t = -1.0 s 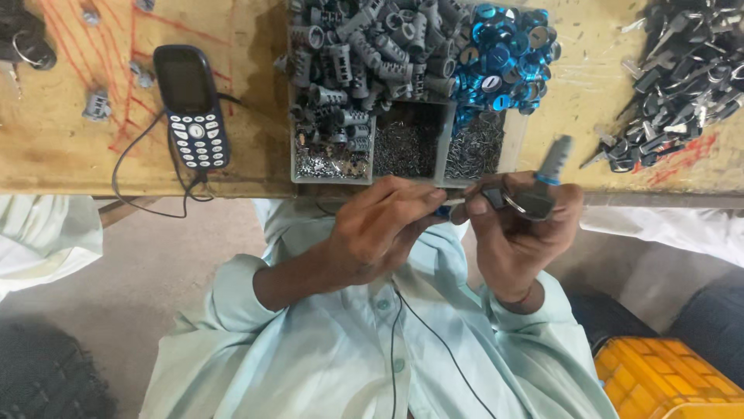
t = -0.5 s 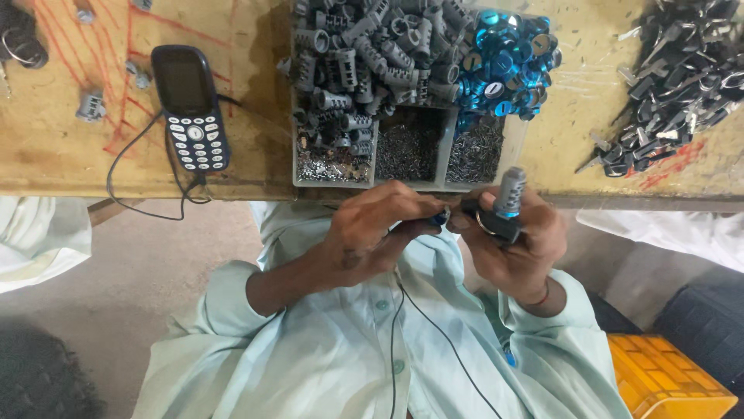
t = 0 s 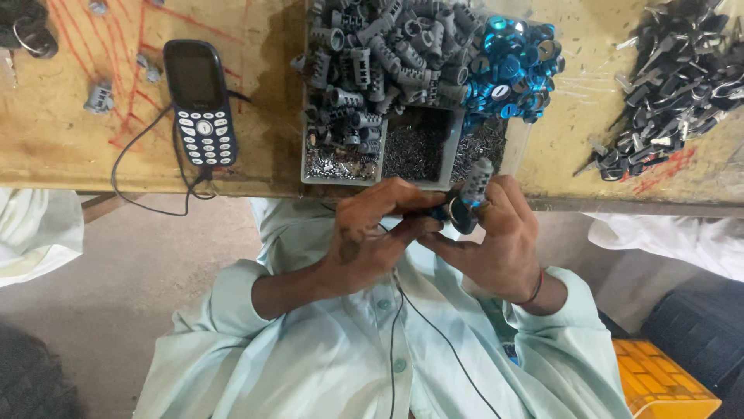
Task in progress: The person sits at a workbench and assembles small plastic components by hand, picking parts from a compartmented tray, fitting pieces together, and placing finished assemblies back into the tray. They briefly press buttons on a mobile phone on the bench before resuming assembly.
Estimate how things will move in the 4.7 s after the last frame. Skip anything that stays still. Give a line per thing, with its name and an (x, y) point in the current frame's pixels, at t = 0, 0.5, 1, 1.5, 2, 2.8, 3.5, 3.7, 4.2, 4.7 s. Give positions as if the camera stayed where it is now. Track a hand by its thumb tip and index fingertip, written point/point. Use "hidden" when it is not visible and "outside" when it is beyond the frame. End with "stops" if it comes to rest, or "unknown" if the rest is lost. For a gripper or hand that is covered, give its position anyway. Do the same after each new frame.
black keys on a ring with grey lock cylinder: (464, 207) (494, 207) (476, 218) (442, 205) hidden hidden hidden hidden hidden hidden
small blue-capped lock cylinder: (435, 214) (430, 219) (420, 221) hidden hidden hidden hidden hidden hidden hidden
left hand: (430, 224)/(438, 197) (433, 244)/(431, 204) (412, 225)/(417, 197) (426, 241)/(427, 215) (347, 191)/(346, 178) (335, 176)/(334, 172) (405, 202)/(411, 183) (408, 204)/(415, 186) (417, 221)/(425, 211) (416, 200)/(421, 196)
right hand: (425, 228)/(449, 201) (423, 231)/(456, 197) (455, 221)/(485, 213) (431, 255)/(454, 201) (436, 180)/(442, 149) (439, 160)/(437, 153) (431, 191)/(435, 185) (429, 196)/(436, 187) (429, 217)/(445, 192) (488, 164)/(494, 156)

